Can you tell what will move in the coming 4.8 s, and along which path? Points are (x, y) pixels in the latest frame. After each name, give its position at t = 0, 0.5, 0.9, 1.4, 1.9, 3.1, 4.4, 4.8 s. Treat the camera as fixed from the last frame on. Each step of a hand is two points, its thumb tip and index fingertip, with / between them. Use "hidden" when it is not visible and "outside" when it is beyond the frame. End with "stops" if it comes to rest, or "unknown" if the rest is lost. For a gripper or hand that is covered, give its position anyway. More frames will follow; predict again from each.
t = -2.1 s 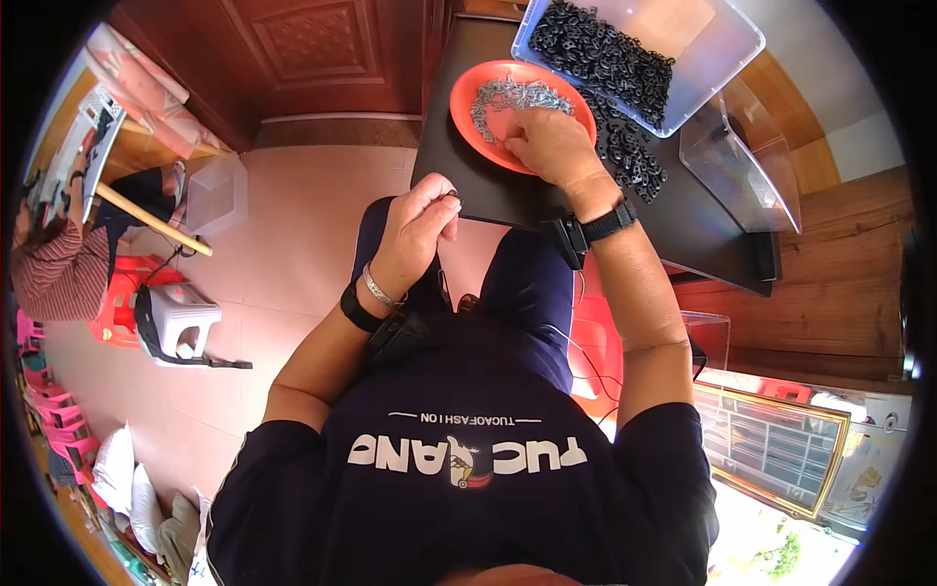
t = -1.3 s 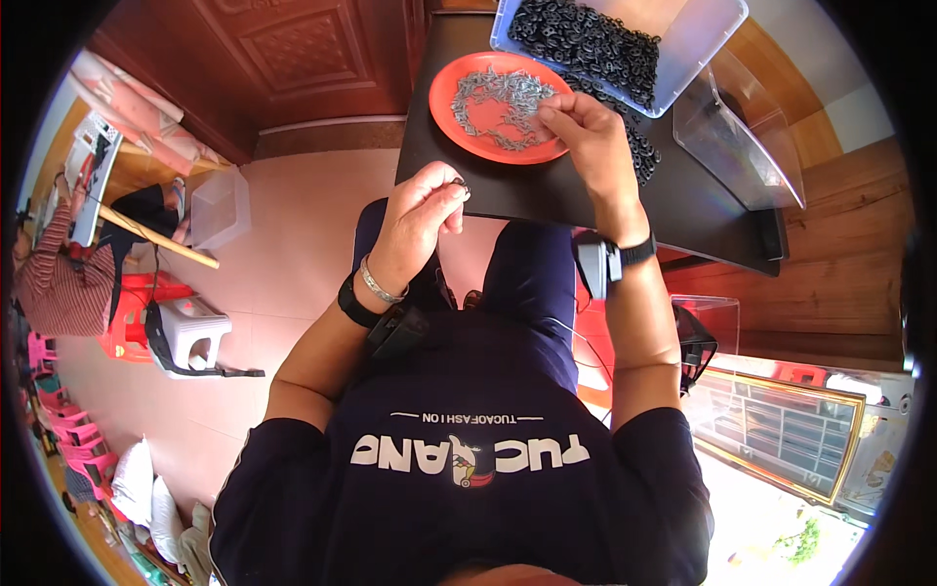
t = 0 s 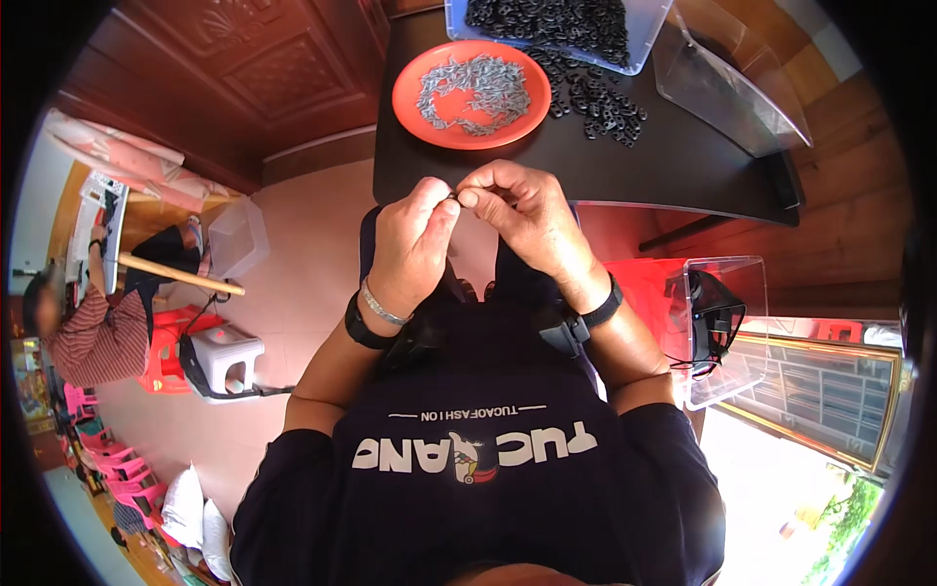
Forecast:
small black plastic piece: (451, 196) (434, 197) (434, 197) (461, 178) (426, 191) (429, 196) (443, 202) (446, 204)
small grey metal pin: (453, 195) (441, 191) (442, 191) (469, 170) (431, 182) (435, 187) (450, 196) (453, 200)
small black plastic piece: hidden hidden hidden (509, 153) (451, 186) (450, 198) (462, 187) (459, 194)
left hand: (453, 203)/(447, 209) (432, 199)/(433, 213) (432, 199)/(433, 215) (456, 180)/(466, 194) (413, 194)/(431, 199) (419, 197)/(434, 204) (442, 207)/(439, 225) (444, 211)/(441, 228)
right hand: (467, 201)/(465, 195) (585, 101)/(588, 93) (588, 81)/(589, 77) (521, 151)/(506, 136) (467, 191)/(454, 173) (460, 206)/(461, 188) (476, 181)/(466, 172) (473, 188)/(464, 181)

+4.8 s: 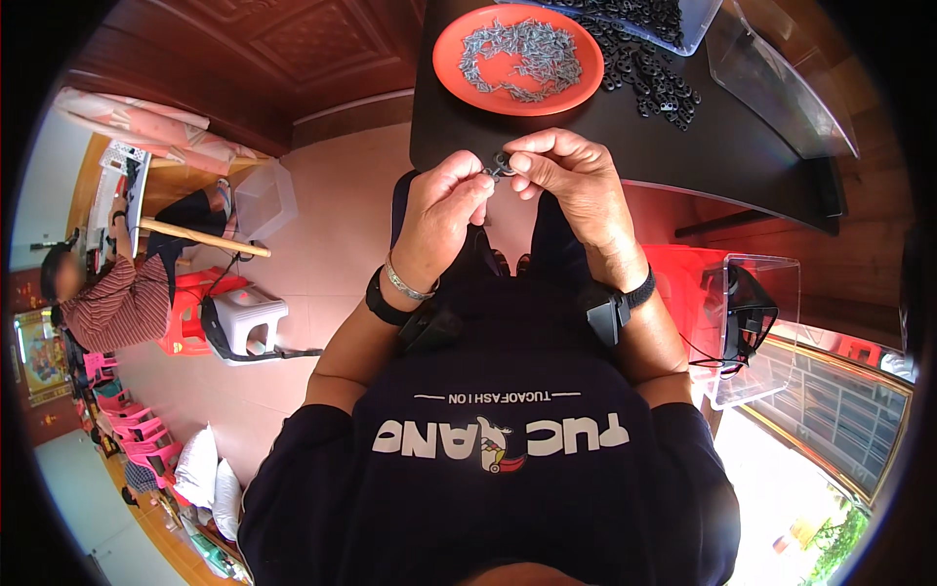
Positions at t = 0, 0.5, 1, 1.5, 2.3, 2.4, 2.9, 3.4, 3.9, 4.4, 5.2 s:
right hand: (519, 158)/(510, 150) (516, 161)/(508, 154) (512, 164)/(505, 157) (518, 167)/(507, 154) (511, 176)/(501, 157) (509, 178)/(499, 159) (500, 199)/(495, 162) (497, 200)/(495, 167) (496, 191)/(494, 169) (507, 185)/(507, 161) (643, 116)/(656, 114)

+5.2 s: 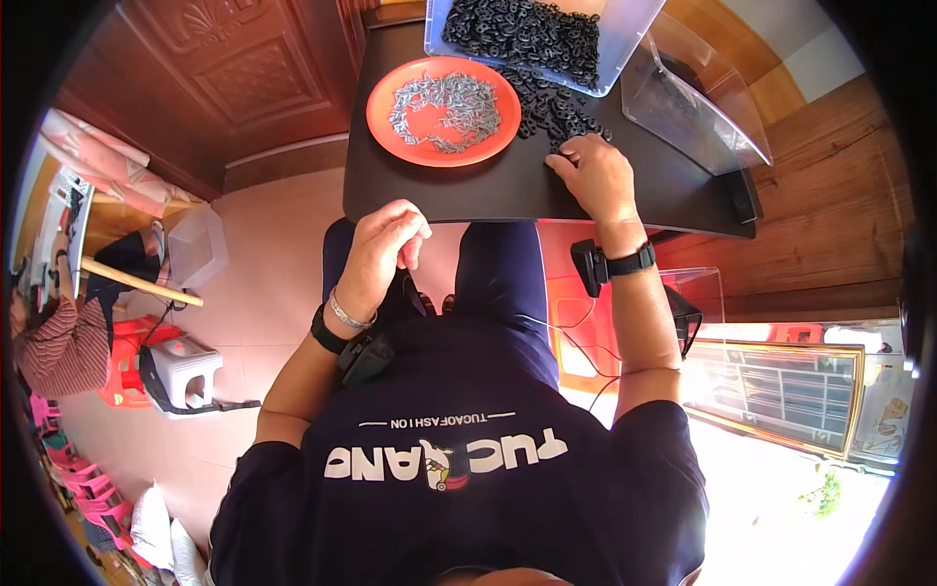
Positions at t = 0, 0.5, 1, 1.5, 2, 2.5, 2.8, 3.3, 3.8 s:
small black plastic piece: hidden hidden (403, 199) (382, 205) (404, 206) (442, 211) (441, 211) (435, 212) (418, 210)
small grey metal pin: hidden hidden hidden hidden hidden (450, 211) (447, 213) (439, 214) (425, 204)
left hand: (414, 215)/(422, 237) (426, 201)/(438, 216) (399, 202)/(405, 218) (380, 208)/(389, 222) (398, 208)/(407, 221) (434, 215)/(434, 225) (436, 216)/(435, 223) (429, 218)/(426, 226) (412, 211)/(416, 230)
right hand: (556, 158)/(569, 155) (509, 169)/(507, 175) (443, 162)/(443, 159) (442, 119)/(446, 119) (470, 115)/(464, 113) (464, 196)/(455, 197) (457, 203)/(450, 206) (445, 208)/(442, 211) (456, 197)/(451, 185)

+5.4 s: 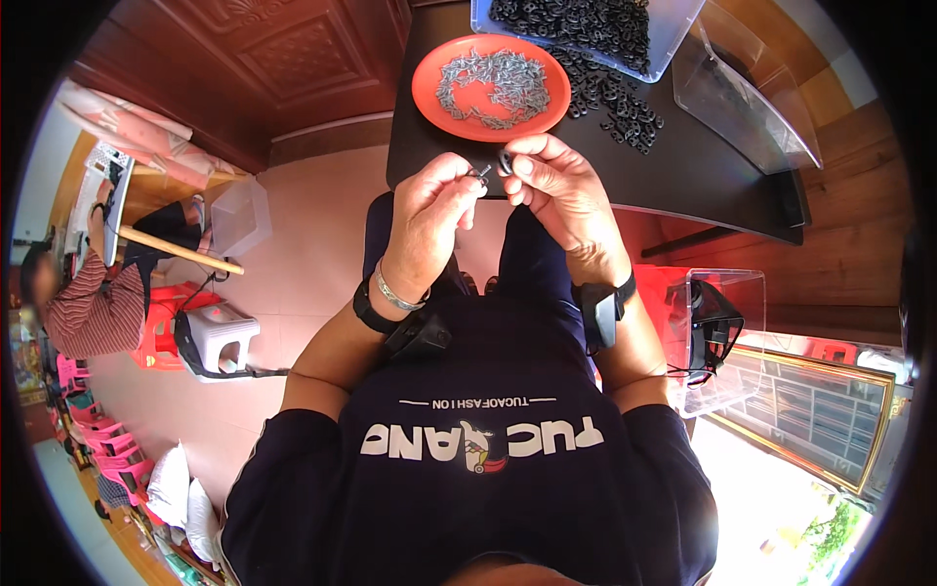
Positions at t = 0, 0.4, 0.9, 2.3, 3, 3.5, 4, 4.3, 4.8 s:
small black plastic piece: (477, 177) (475, 183) (473, 182) (490, 199) hidden hidden hidden hidden hidden
small black plastic piece: (505, 163) (492, 168) (479, 176) (496, 199) hidden hidden hidden hidden hidden
small black plastic piece: hidden hidden hidden hidden hidden hidden hidden (503, 168) (461, 180)
left hand: (473, 181)/(476, 197) (471, 188)/(470, 205) (470, 185)/(470, 206) (475, 189)/(476, 207) (464, 189)/(473, 213) (463, 192)/(471, 215) (469, 188)/(475, 209) (484, 179)/(489, 189) (458, 186)/(455, 192)
right hand: (523, 158)/(512, 146) (508, 171)/(502, 154) (491, 186)/(486, 167) (480, 216)/(482, 181) (526, 165)/(530, 140) (637, 97)/(633, 90) (600, 109)/(604, 108) (509, 155)/(512, 167) (531, 96)/(532, 84)

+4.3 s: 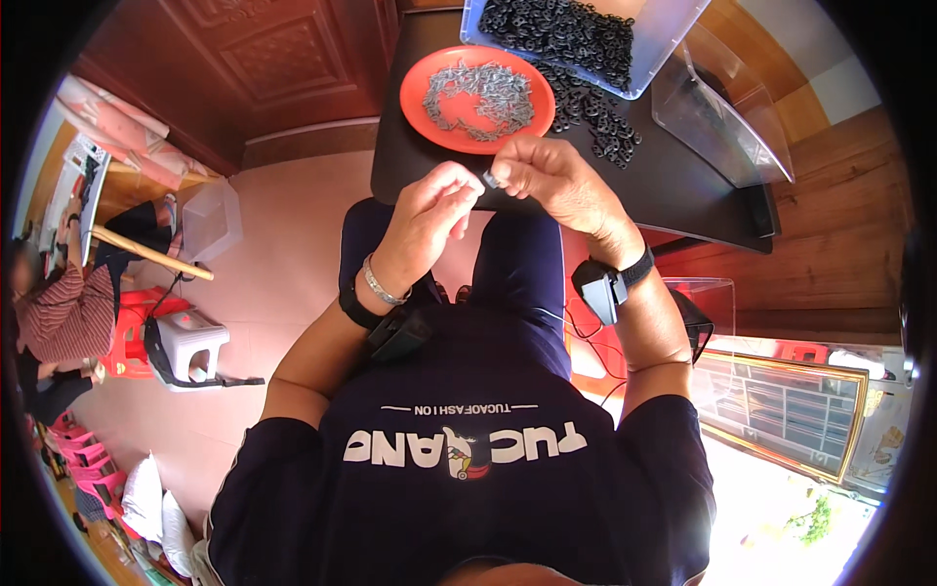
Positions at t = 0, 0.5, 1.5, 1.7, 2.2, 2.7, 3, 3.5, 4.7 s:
small black plastic piece: (490, 179) (448, 189) (444, 194) (444, 189) (450, 196) (460, 205) (460, 206) (439, 198) (465, 194)
small grey metal pin: hidden hidden hidden hidden (475, 184) (468, 204) (466, 205) (449, 195) (475, 189)
left hand: (472, 190)/(475, 200) (445, 195)/(442, 201) (443, 200)/(442, 208) (441, 195)/(442, 204) (445, 201)/(440, 201) (456, 209)/(445, 212) (457, 212)/(450, 214) (438, 202)/(434, 214) (459, 197)/(459, 207)
right hand: (498, 167)/(499, 178) (519, 109)/(520, 97) (508, 100)/(509, 96) (509, 107)/(502, 104) (488, 185)/(482, 179) (484, 200)/(479, 194) (482, 204)/(477, 201) (568, 141)/(566, 126) (516, 165)/(507, 150)

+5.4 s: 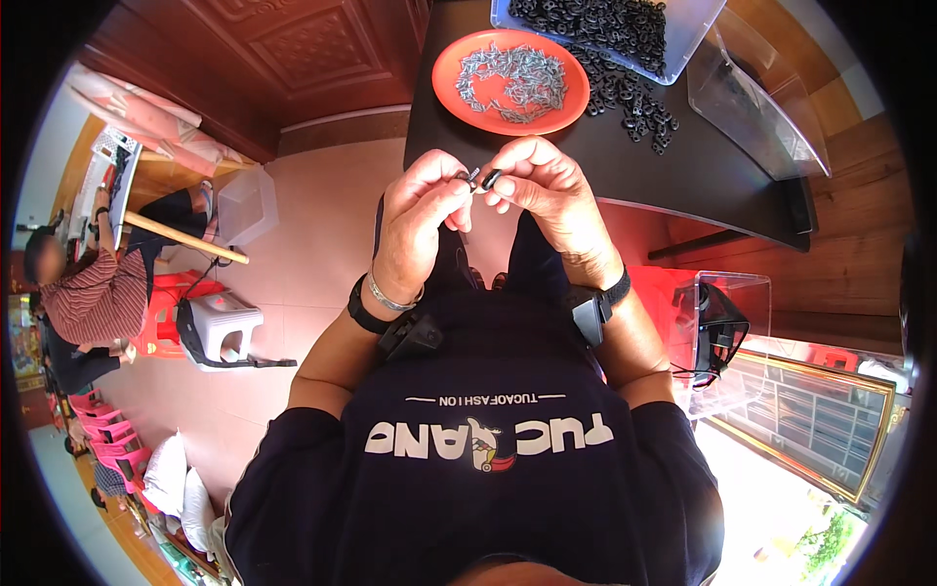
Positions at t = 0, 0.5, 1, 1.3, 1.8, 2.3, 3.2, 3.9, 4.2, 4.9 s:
small black plastic piece: (467, 180) (466, 184) (467, 190) (470, 193) (472, 188) (477, 189) (487, 191) (488, 196) stops
left hand: (457, 180)/(465, 193) (463, 188)/(464, 201) (464, 197)/(462, 205) (464, 199)/(462, 206) (468, 196)/(465, 208) (470, 188)/(472, 205) (475, 181)/(480, 196) outside (397, 179)/(439, 159) (483, 192)/(478, 201)
right hand: (503, 183)/(498, 170) (507, 174)/(492, 155) (502, 179)/(492, 163) (500, 181)/(490, 167) (492, 185)/(482, 173) (478, 210)/(480, 173) (486, 208)/(485, 171) (479, 219)/(480, 178) (488, 216)/(489, 173) (488, 210)/(484, 177)

